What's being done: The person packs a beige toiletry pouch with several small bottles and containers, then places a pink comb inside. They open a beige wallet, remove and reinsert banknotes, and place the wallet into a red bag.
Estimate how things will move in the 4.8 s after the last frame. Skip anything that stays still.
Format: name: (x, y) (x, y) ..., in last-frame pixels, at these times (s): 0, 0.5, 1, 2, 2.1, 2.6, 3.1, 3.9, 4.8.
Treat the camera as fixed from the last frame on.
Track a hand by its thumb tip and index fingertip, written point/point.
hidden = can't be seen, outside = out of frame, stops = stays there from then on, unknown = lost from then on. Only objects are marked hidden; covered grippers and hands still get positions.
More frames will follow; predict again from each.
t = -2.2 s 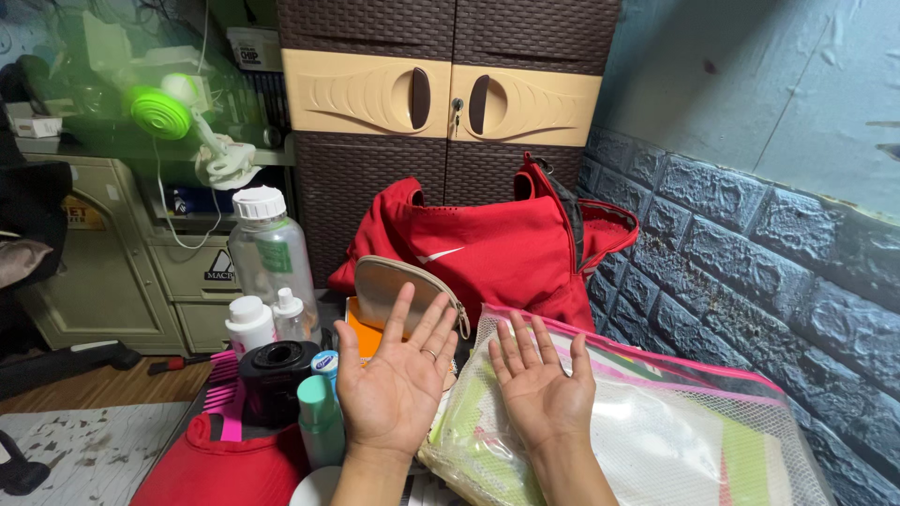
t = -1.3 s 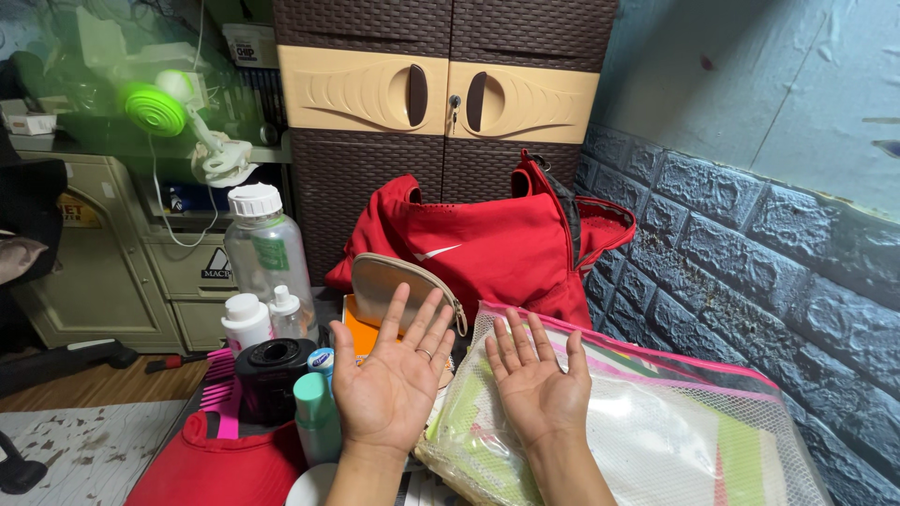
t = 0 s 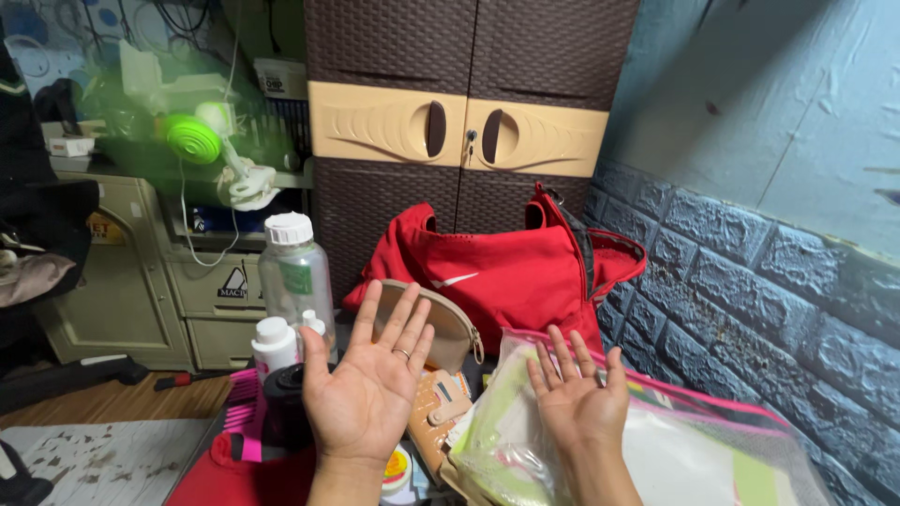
beige toiletry pouch: (429, 320) (410, 322) (449, 214) (417, 258) (415, 244) (467, 357) (404, 309) (526, 339) (433, 380)
left hand: (300, 323)/(382, 279) (307, 301)/(355, 295) (368, 307)/(372, 322) (415, 321)/(343, 305) (461, 339)/(358, 267) (460, 356)/(455, 307) (310, 323)/(316, 305) (463, 414)/(480, 359) (375, 342)/(386, 285)
right hand: (619, 342)/(570, 326) (437, 298)/(452, 269) (502, 249)/(506, 255) (473, 377)/(475, 382) (483, 355)/(487, 369) (469, 344)/(483, 343) (542, 288)/(519, 301) (622, 272)/(602, 278) (437, 447)/(465, 444)

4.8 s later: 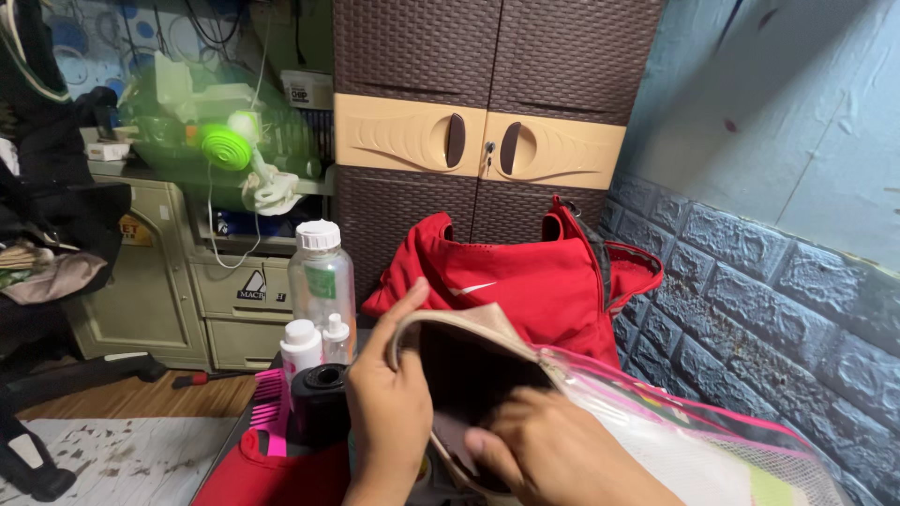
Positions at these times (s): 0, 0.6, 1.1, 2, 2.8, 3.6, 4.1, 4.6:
beige toiletry pouch: (471, 379) (539, 276) (466, 339) (512, 321) (573, 380) (588, 386) (595, 401) (592, 396)
teal bottle with mint cap: (371, 443) (371, 443) (371, 443) (371, 443) (371, 443) (371, 443) (364, 458) (381, 425)
left hand: (408, 347)/(420, 294) (483, 363)/(398, 271) (356, 318)/(451, 287) (412, 336)/(482, 351) (560, 471)/(554, 445) (574, 423)/(535, 357) (585, 438)/(541, 361) (567, 414)/(534, 362)
right hand: (464, 446)/(489, 446) (513, 372)/(552, 267) (464, 461)/(451, 309) (560, 309)/(547, 270) (626, 334)/(610, 319) (635, 336)/(621, 329) (378, 457)/(362, 416) (406, 441)/(405, 392)

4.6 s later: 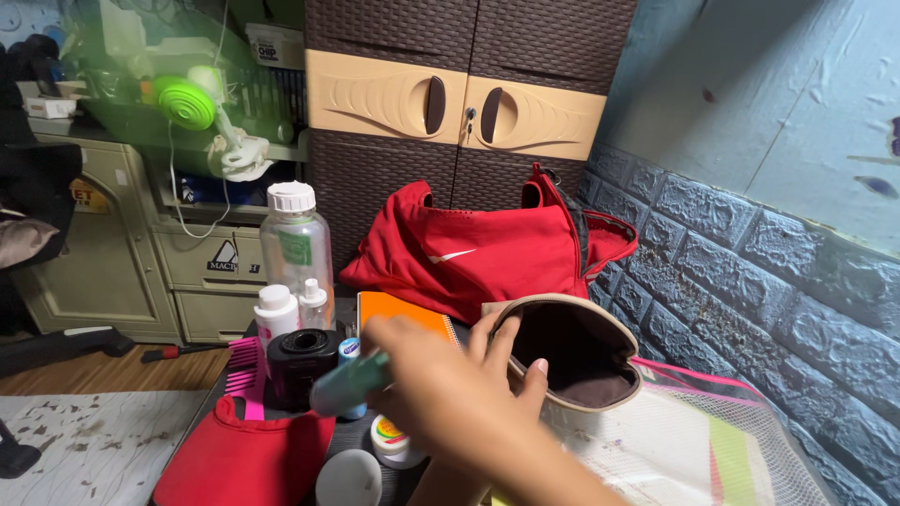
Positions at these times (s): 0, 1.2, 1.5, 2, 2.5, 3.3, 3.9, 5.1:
beige toiletry pouch: (565, 354) (319, 255) (188, 260) (121, 270) (185, 377) (266, 429) (275, 442) (263, 462)
teal bottle with mint cap: (352, 384) (206, 277) stops
red visor cap: (242, 455) (242, 455) (222, 458) (189, 467) (362, 284) (355, 346) stops
round white jar: (347, 479) (347, 479) (347, 479) (347, 479) (347, 479) (347, 479) outside (229, 460)
left hand: (541, 372)/(509, 323) (315, 288)/(218, 222) (195, 288)/(67, 234) (116, 296)/outside (149, 414)/(71, 366) (209, 455)/(197, 420) (216, 476)/(242, 395) (229, 449)/(244, 388)
right hand: (379, 400)/(378, 353) (508, 286)/(515, 279) (235, 468)/(216, 432) (234, 482)/(196, 450) (392, 320)/(407, 260) (396, 301)/(408, 267) outside/(356, 480) (286, 444)/(282, 409)

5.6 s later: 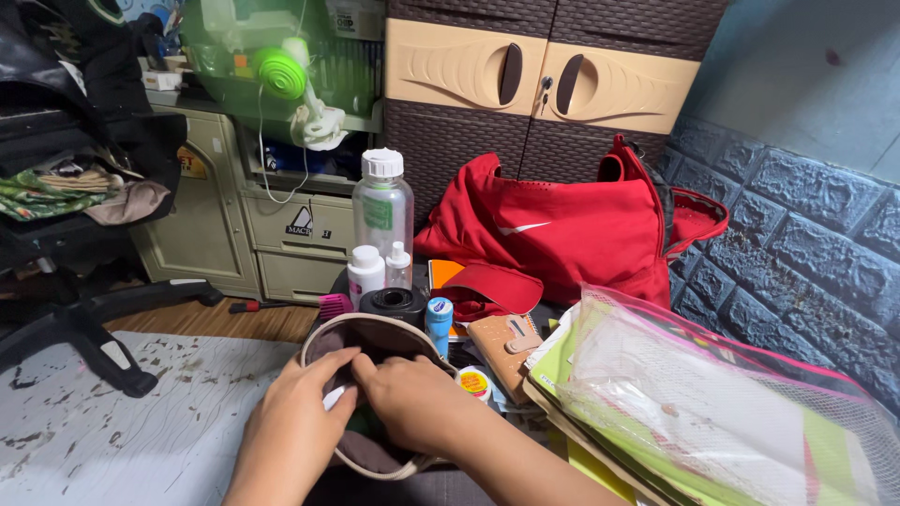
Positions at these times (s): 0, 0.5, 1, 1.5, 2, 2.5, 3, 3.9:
beige toiletry pouch: (373, 394) (369, 386) (378, 380) (383, 377) (399, 381) (389, 386) (391, 383) (400, 376)
teal bottle with mint cap: (361, 419) (393, 355) (427, 376) stops
round white jar: (337, 399) (375, 408) stops
small white jar with yellow label: (472, 385) (472, 385) (472, 385) (469, 388) (536, 303) (382, 370) (372, 393) (372, 393)
left hand: (353, 393)/(351, 347) (338, 392)/(338, 357) (340, 370)/(352, 329) (353, 380)/(349, 321) (379, 411)/(374, 315) (336, 431)/(376, 327) (346, 418)/(369, 326) (370, 395)/(370, 316)
right hand: (387, 406)/(366, 368) (401, 390)/(388, 337) (454, 303)/(471, 288) (466, 400)/(473, 368) (575, 273)/(503, 271) (398, 388)/(373, 364) (414, 349)/(407, 330) (477, 431)/(476, 360)

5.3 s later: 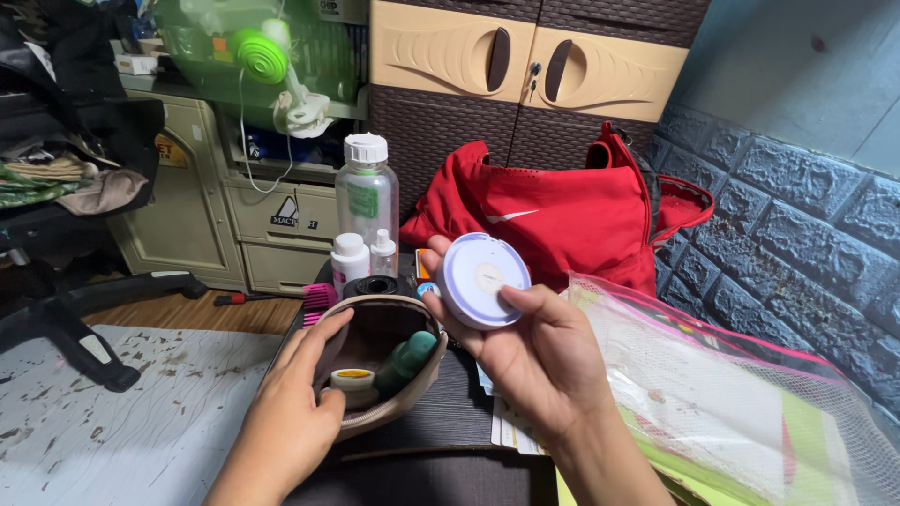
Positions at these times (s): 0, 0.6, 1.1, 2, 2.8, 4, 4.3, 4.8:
beige toiletry pouch: (377, 363) (372, 372) (372, 372) (372, 372) (372, 372) (347, 373) (347, 375) (362, 366)
round lavender powder compact: (484, 280) (419, 310) (392, 319) (429, 345) (479, 314) (347, 368) (344, 378) (341, 377)
left hand: (334, 392)/(346, 307) (370, 349)/(342, 296) (387, 343)/(375, 303) (377, 318)/(369, 277) (349, 339)/(334, 291) (322, 377)/(318, 369) (332, 367)/(318, 367) (353, 383)/(331, 349)
right hand: (509, 290)/(455, 240) (413, 339)/(403, 295) (442, 317)/(415, 279) (483, 334)/(442, 317) (501, 319)/(470, 301) (377, 370)/(378, 339) (381, 377)/(383, 366) (417, 292)/(412, 279)

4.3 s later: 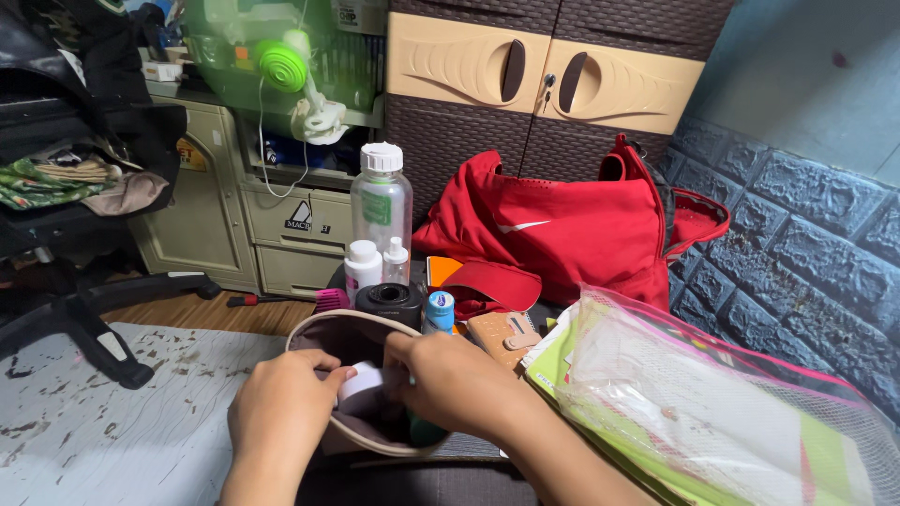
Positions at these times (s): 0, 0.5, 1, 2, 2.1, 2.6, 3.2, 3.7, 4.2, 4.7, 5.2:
beige toiletry pouch: (368, 382) (384, 374) (384, 371) (390, 398) (395, 398) (377, 373) (399, 362) (391, 360) (380, 357) (395, 357) (392, 352)
teal bottle with mint cap: (425, 429) (425, 429) (425, 429) (424, 399) (430, 396) (437, 343) (428, 337) (419, 331) (419, 331) (389, 331) (397, 328)
blue deodorant bottle: (439, 312) (439, 312) (442, 304) (480, 270) (482, 264) (488, 320) (445, 321) (429, 365) (430, 354) (424, 346) (424, 346)
left hand: (350, 373)/(336, 373) (371, 390)/(349, 355) (366, 379)/(350, 359) (440, 421)/(396, 391) (447, 418)/(416, 363) (425, 345)/(405, 335) (386, 370)/(410, 322) (390, 369)/(410, 326) (411, 426)/(387, 395) (400, 390)/(378, 361) (424, 381)/(386, 334)
right hand: (400, 386)/(402, 374) (437, 301)/(432, 288) (453, 325)/(430, 290) (503, 243)/(498, 217) (512, 231)/(509, 216) (502, 272)/(503, 262) (476, 265)/(474, 283) (420, 367)/(443, 332) (423, 370)/(430, 328) (472, 300)/(464, 295) (458, 358)/(464, 343)

